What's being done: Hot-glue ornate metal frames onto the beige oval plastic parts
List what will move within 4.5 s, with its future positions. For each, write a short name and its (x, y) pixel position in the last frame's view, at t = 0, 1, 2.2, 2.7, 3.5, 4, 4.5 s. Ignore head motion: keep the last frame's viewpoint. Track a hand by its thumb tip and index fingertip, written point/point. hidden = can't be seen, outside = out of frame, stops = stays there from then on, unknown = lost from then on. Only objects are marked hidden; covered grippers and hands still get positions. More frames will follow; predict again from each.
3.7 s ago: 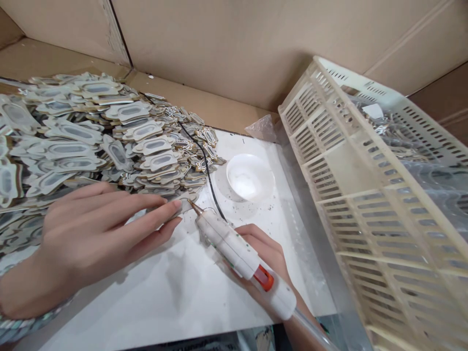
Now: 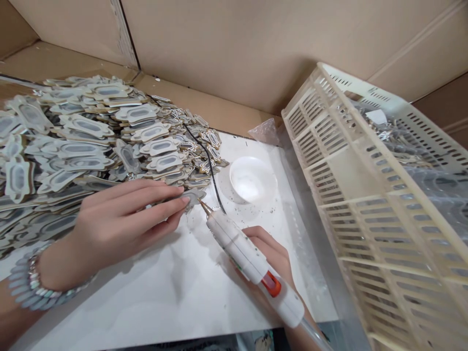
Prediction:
white hot glue gun: (245, 253) (249, 256) (243, 254) (249, 251) (261, 233) (258, 227) (240, 238)
ornate metal frame: (187, 200) (185, 199) (186, 202) (185, 203) (215, 261) (224, 277) (223, 280)
left hand: (179, 209)/(182, 207) (169, 209)/(179, 209) (169, 218)/(178, 216) (180, 242)/(188, 225) (213, 277)/(212, 255) (193, 271)/(224, 269) (195, 318)/(218, 318)
right hand: (238, 253)/(236, 267) (239, 250)/(235, 267) (237, 253)/(234, 264) (241, 249)/(238, 261) (231, 273)/(216, 245) (244, 270)/(225, 251) (230, 293)/(219, 266)

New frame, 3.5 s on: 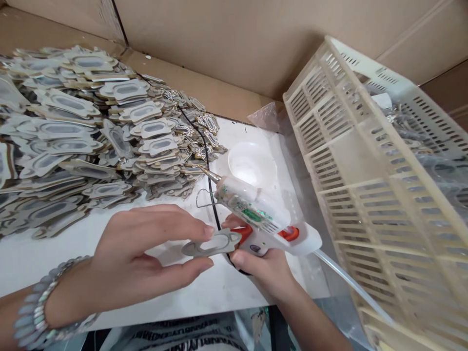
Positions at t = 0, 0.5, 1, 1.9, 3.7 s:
white hot glue gun: (260, 216) (256, 211) (238, 222) (268, 217) (263, 236)
ornate metal frame: (212, 244) (222, 259) (221, 263) (184, 206) (160, 187)
left hand: (210, 260)/(209, 238) (190, 254)/(221, 252) (193, 298)/(216, 298) (172, 213)/(181, 199) (162, 188)/(170, 175)
right hand: (229, 256)/(213, 230) (242, 252)/(223, 235) (228, 275)/(216, 249) (245, 236)/(238, 244) (228, 246)/(239, 247)

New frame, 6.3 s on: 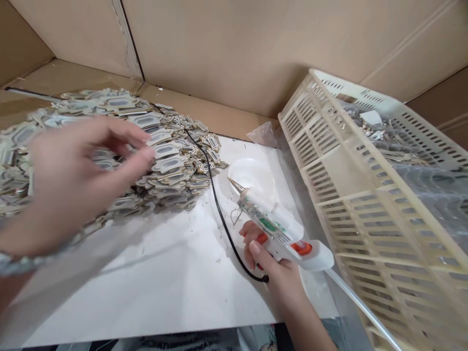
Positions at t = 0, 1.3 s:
white hot glue gun: (276, 226) (304, 233)
left hand: (170, 171)/(158, 157) (180, 195)/(174, 188)
right hand: (249, 238)/(249, 249) (295, 229)/(282, 229)

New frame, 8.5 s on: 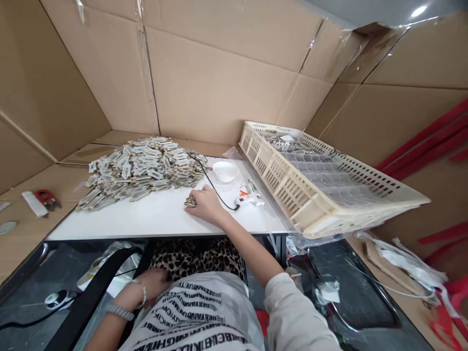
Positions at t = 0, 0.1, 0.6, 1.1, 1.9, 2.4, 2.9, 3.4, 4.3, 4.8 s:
right hand: (184, 210)/(190, 202) (181, 210)/(187, 204) (182, 219)/(189, 196) (199, 218)/(197, 214) (216, 205)/(215, 201) (191, 203)/(192, 197) (197, 202)/(199, 196) (201, 201)/(204, 196) (207, 216)/(200, 212) (205, 220)/(203, 212)

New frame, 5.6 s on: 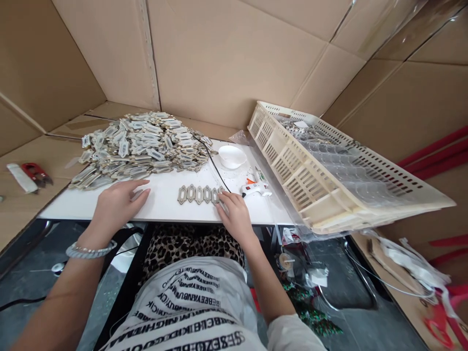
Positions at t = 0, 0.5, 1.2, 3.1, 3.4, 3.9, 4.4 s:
left hand: (153, 189)/(148, 184) (168, 192)/(166, 186) (163, 185)/(166, 185) (168, 172)/(160, 164) (167, 173)/(160, 165) (163, 186)/(170, 187) (168, 197)/(179, 201)
right hand: (217, 203)/(214, 196) (211, 205)/(207, 198) (211, 197)/(204, 192) (164, 230)/(166, 223) (177, 244)/(170, 250) (190, 187)/(189, 188) (185, 192)/(181, 195)

